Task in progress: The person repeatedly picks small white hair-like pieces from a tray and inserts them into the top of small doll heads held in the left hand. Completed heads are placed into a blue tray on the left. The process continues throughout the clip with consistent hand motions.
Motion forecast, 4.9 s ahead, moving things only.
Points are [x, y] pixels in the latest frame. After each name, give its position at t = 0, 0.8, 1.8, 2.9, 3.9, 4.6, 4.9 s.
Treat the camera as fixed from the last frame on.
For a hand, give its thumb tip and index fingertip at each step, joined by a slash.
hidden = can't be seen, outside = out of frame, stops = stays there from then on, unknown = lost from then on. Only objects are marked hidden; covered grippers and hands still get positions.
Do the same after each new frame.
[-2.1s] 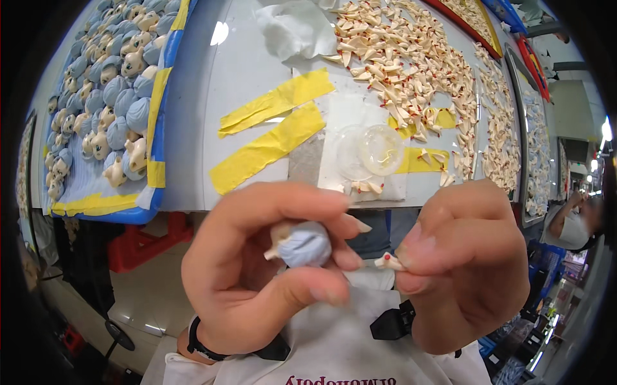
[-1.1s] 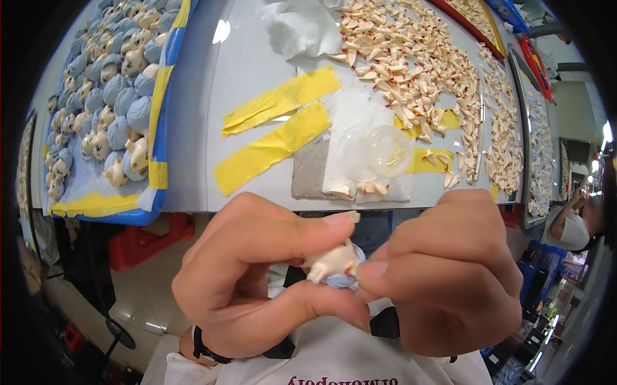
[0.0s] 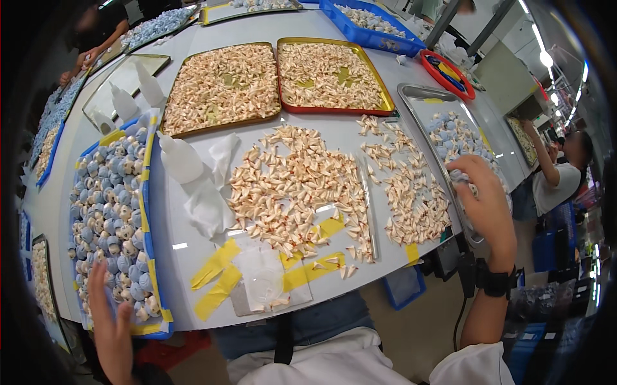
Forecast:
blue-haired doll head: hidden hidden [246, 333] [244, 340] [234, 333] [252, 333] [243, 337]
small cream piece with red tip: hidden hidden [376, 281] [290, 318] hidden [246, 339] [233, 341]
left hand: [120, 301]/[103, 268] [135, 310]/[124, 286] [250, 346]/[245, 317] [253, 360]/[243, 319] [270, 352]/[230, 317] [274, 348]/[248, 319] [269, 349]/[237, 323]
right hand: [463, 191]/[456, 167] [411, 172]/[409, 170] [385, 278]/[396, 261] [286, 319]/[291, 310] [350, 245]/[344, 234] [351, 225]/[344, 222] [359, 226]/[343, 216]

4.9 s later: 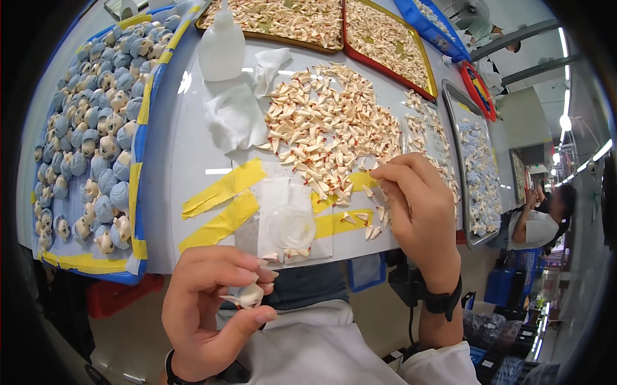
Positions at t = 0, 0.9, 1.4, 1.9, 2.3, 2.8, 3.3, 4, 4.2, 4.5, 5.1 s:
blue-haired doll head: [248, 295] [247, 303] [243, 299] [246, 295] [253, 298] [260, 295] [274, 306] [433, 223] [479, 208] [482, 199] hidden
small cream piece with red tip: hidden [385, 215] [388, 217] [371, 201] [337, 218] [314, 224] [288, 303] hidden hidden hidden hidden
left hand: [280, 314]/[242, 274] [277, 343]/[249, 301] [273, 343]/[244, 290] [273, 328]/[240, 271] [276, 331]/[240, 273] [287, 336]/[250, 271] [292, 341]/[263, 279] [230, 291]/[168, 233] [63, 226]/[51, 184] [69, 237]/[61, 207] [70, 231]/[66, 201]
right hand: [393, 188]/[384, 173] [395, 215]/[390, 205] [404, 213]/[408, 199] [362, 211]/[387, 189] [329, 235]/[355, 212] [335, 225]/[338, 220] [302, 299]/[302, 302] [437, 231]/[441, 201] [477, 210]/[477, 196] [480, 200]/[480, 186] [447, 177]/[451, 172]

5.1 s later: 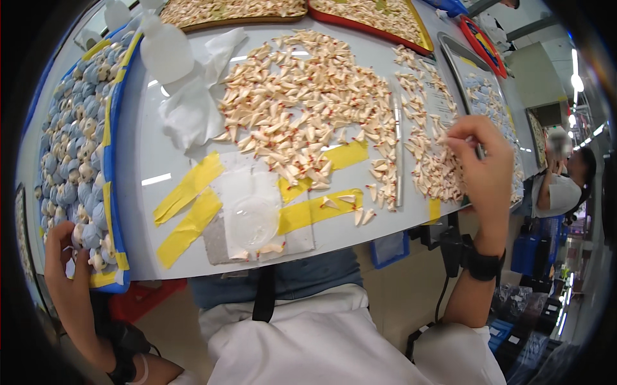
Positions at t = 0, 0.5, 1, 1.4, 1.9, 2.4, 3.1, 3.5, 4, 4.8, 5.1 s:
blue-haired doll head: hidden [67, 272] [156, 318] [184, 324] [223, 329] [223, 322] [259, 335] [254, 324] [192, 320] [223, 323] [212, 317]
small cream piece with red tip: hidden hidden [485, 208] [362, 205] [273, 233] [262, 219] [258, 344] [228, 341] [192, 336] [210, 328] [198, 322]
left hand: [77, 252]/[69, 227] [71, 283]/[58, 248] [178, 348]/[146, 300] [219, 344]/[219, 308] [229, 353]/[223, 328] [233, 354]/[222, 305] [241, 324]/[240, 320] [267, 336]/[228, 319] [231, 362]/[173, 296] [262, 361]/[205, 308] [250, 353]/[196, 299]
right hand: [456, 142]/[460, 136] [480, 148]/[483, 140] [478, 222]/[487, 194] [351, 218]/[383, 190] [290, 235]/[273, 219] [281, 222]/[269, 208] [258, 321]/[272, 333] [315, 283]/[343, 253] [383, 144]/[380, 131] [380, 138]/[377, 133] [415, 149]/[411, 133]

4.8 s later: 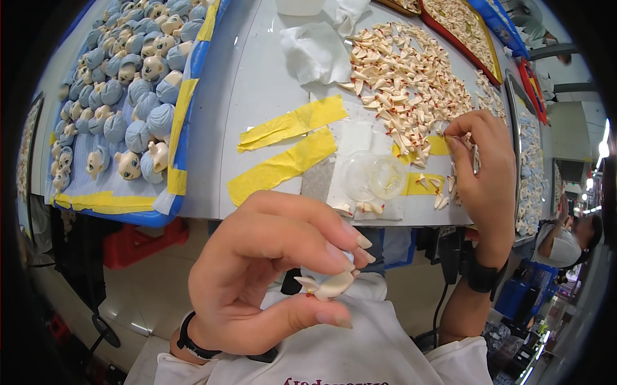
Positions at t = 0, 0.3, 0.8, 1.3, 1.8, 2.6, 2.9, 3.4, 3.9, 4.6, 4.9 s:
blue-haired doll head: [330, 278] [317, 270] [332, 280] [326, 251] [337, 265] [351, 268] [368, 276] [531, 202] [534, 198] hidden hidden
small cream piece with red tip: [308, 285] [292, 277] [311, 276] [310, 268] [310, 259] [320, 274] hidden hidden hidden hidden hidden
small cream piece with red tip: hidden hidden [491, 186] [433, 160] [398, 172] [378, 271] hidden hidden hidden hidden hidden
left hand: [359, 328]/[321, 257] [350, 318]/[306, 244] [348, 309]/[339, 265] [346, 306]/[318, 276] [352, 306]/[332, 245] [361, 312]/[337, 240] [380, 288]/[368, 242] [153, 281]/[154, 245] [123, 151]/[121, 100] [106, 140]/[107, 108] [109, 149]/[108, 119]
right hand: [463, 140]/[464, 135] [496, 157]/[498, 144] [490, 191]/[498, 175] [435, 173]/[450, 159] [424, 177]/[428, 174] [385, 259]/[389, 268] [385, 301]/[422, 225] [531, 198]/[531, 188] [527, 197]/[529, 181] [511, 174]/[513, 167] [513, 171]/[515, 165]

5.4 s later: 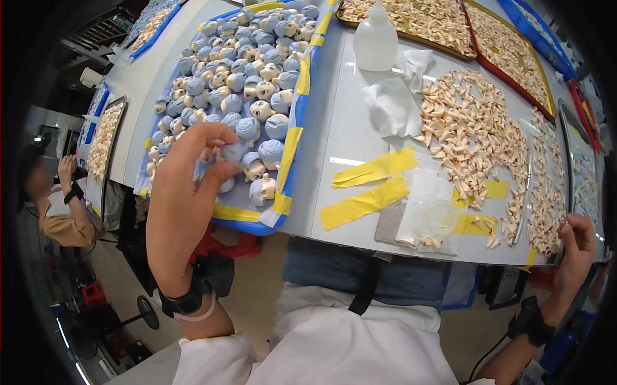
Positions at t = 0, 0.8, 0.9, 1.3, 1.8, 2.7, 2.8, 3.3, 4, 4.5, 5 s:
blue-haired doll head: [231, 149] [375, 283] [377, 283] [385, 276] [414, 299] [399, 285] [405, 287] [389, 274] [372, 255] [363, 256] [372, 260]
small cream piece with red tip: hidden [464, 215] [459, 216] [439, 214] [428, 305] [407, 288] [411, 292] [401, 279] [368, 266] [364, 261] [360, 258]
small cream piece with red tip: hidden hidden hidden hidden hidden hidden hidden [528, 174] [492, 196] [459, 213] [452, 217]
left hand: [221, 170]/[226, 141] [378, 319]/[385, 272] [381, 318]/[389, 269] [386, 323]/[393, 255] [405, 314]/[407, 280] [395, 304]/[394, 267] [395, 306]/[396, 272] [392, 298]/[391, 249] [396, 297]/[372, 229] [386, 299]/[360, 247] [393, 295]/[370, 247]
right hand: [565, 228]/[569, 220] [484, 218]/[490, 204] [480, 218]/[483, 205] [448, 211]/[446, 206] [433, 298]/[446, 294] [495, 168]/[489, 146] [496, 166]/[489, 150] [533, 182]/[540, 173] [496, 283]/[501, 272] [469, 222]/[475, 213] [466, 219]/[472, 215]

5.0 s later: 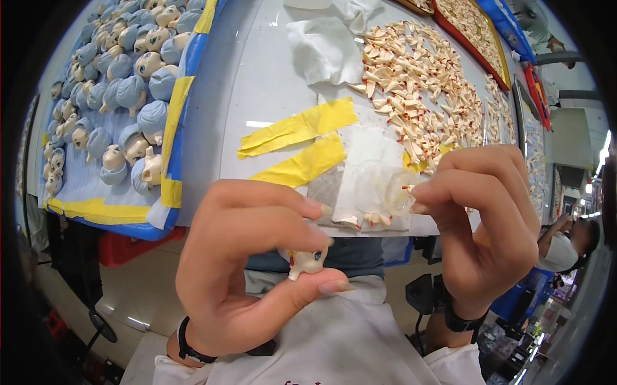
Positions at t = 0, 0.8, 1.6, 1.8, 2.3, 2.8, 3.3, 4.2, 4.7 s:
blue-haired doll head: [306, 256] [362, 316] [368, 313] [359, 309] [402, 303] [529, 195] hidden hidden hidden
small cream piece with red tip: [288, 255] [331, 304] [336, 315] [328, 315] hidden hidden hidden hidden hidden
small cream piece with red tip: [409, 190] [439, 312] [398, 319] [380, 318] hidden hidden hidden hidden hidden
left hand: [341, 295]/[302, 242] [358, 346]/[339, 275] [367, 343]/[349, 284] [357, 343]/[332, 284] [396, 317]/[407, 298] [59, 171]/[54, 127] [87, 153]/[85, 113] [107, 157]/[92, 119] [96, 146]/[84, 127]
right hand: [427, 192]/[438, 188] [421, 316]/[461, 304] [383, 314]/[420, 312] [388, 304]/[399, 320] [368, 377]/[401, 268] [526, 196]/[530, 184] [517, 186]/[521, 168] [504, 177]/[507, 173] [516, 179]/[519, 171]

